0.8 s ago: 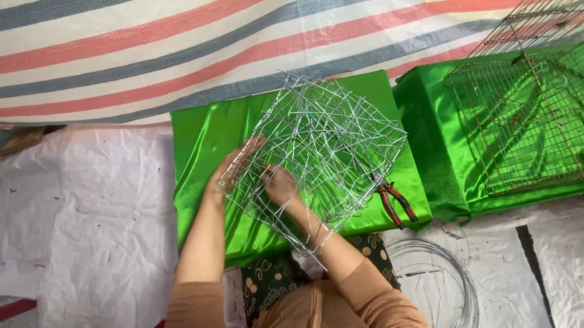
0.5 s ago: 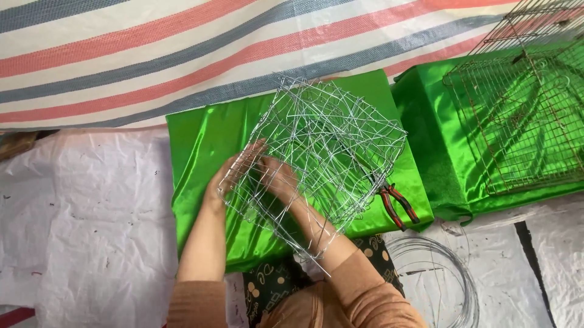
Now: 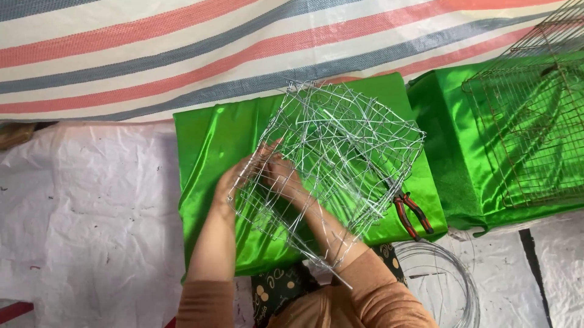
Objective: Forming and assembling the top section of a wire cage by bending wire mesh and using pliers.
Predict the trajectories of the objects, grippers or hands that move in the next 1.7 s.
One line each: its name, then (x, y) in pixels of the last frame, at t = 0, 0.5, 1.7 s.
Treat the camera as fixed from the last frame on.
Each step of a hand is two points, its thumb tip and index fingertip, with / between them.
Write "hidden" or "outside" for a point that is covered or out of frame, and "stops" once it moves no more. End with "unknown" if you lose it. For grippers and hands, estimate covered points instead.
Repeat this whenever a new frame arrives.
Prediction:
silver wire mesh cage section: (327, 172) (329, 176) (340, 174)
left hand: (233, 157)/(254, 153) (268, 156)/(275, 148) (284, 138)/(289, 136)

